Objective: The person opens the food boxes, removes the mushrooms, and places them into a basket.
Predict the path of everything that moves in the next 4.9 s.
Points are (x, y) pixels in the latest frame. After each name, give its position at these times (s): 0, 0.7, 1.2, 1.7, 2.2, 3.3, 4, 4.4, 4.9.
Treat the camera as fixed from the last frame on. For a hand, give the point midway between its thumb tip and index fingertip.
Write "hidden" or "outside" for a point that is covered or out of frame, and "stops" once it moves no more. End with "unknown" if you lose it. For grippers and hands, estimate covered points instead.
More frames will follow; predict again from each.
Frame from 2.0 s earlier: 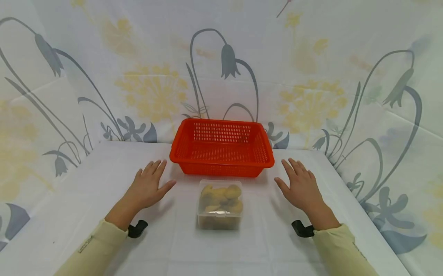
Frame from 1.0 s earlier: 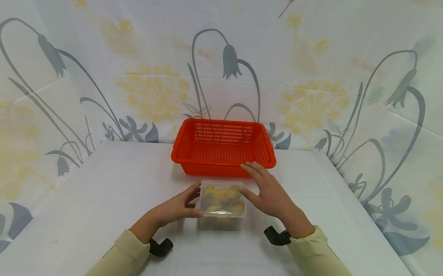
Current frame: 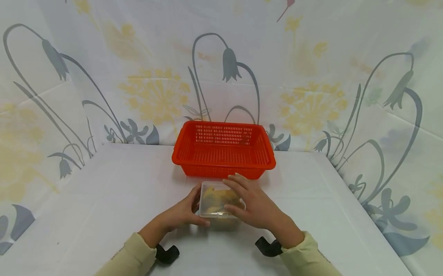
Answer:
right hand: (226, 194) (221, 204) (221, 205) (222, 207) (221, 207) (225, 194) (241, 159) (244, 159) (244, 162)

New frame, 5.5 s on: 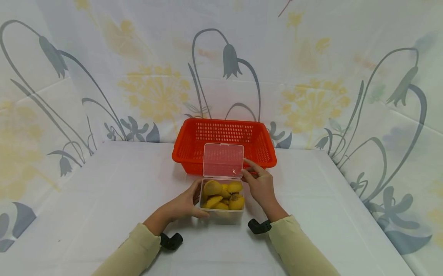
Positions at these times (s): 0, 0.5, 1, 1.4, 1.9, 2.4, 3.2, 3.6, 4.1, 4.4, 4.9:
yellow mushroom: (213, 188) (213, 188) (213, 188) (213, 188) (213, 188) (212, 189) (212, 188) (214, 184) (224, 174) (229, 166) (234, 150)
right hand: (244, 164) (244, 167) (242, 169) (231, 174) (217, 182) (210, 190) (213, 188) (216, 183) (224, 171) (230, 161) (236, 144)

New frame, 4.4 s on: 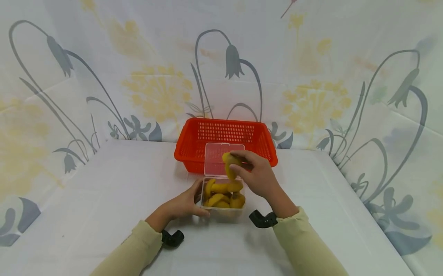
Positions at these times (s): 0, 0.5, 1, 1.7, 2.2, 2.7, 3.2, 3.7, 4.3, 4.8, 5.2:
yellow mushroom: (230, 165) (235, 150) (238, 136) (237, 127) (239, 132) (240, 141) (238, 147) (233, 153) stops
right hand: (232, 160) (238, 144) (241, 129) (239, 120) (241, 125) (242, 136) (240, 143) (240, 146) (246, 147) (252, 148) (252, 152)

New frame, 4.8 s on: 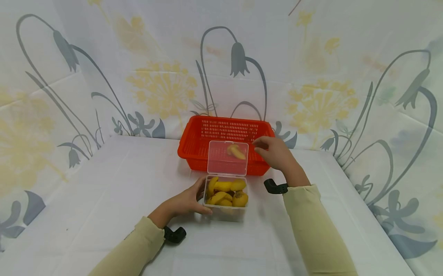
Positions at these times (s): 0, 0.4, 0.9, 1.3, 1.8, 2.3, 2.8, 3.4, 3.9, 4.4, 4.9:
yellow mushroom: (238, 185) (238, 185) (238, 185) (238, 185) (238, 185) (237, 184) (235, 186) (236, 185) (238, 183) (241, 177) (250, 165)
right hand: (256, 147) (256, 151) (253, 157) (245, 164) (237, 176) (232, 184) (232, 189) (233, 188) (234, 184) (240, 175) (255, 158)

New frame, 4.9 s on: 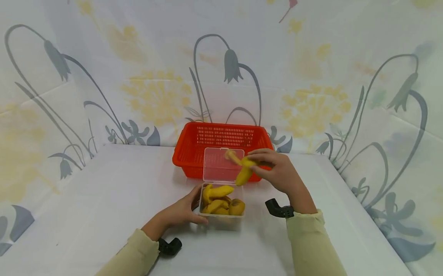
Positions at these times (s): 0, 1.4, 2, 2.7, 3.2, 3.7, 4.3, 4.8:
yellow mushroom: (245, 171) (256, 157) (254, 161) (251, 164) stops
right hand: (250, 163) (268, 150) (261, 154) (260, 154) (254, 156) (243, 166) (236, 185) (234, 199)

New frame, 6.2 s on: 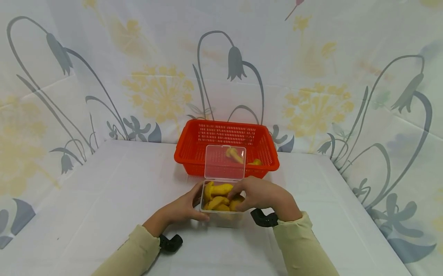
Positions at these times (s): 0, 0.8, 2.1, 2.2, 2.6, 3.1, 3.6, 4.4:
yellow mushroom with brown-spotted cap: (236, 203) (238, 194) (250, 161) (252, 158) (256, 149) (262, 143) (260, 146) (256, 154)
right hand: (233, 205) (237, 190) (256, 156) (258, 153) (264, 145) (269, 141) (266, 143) (260, 150)

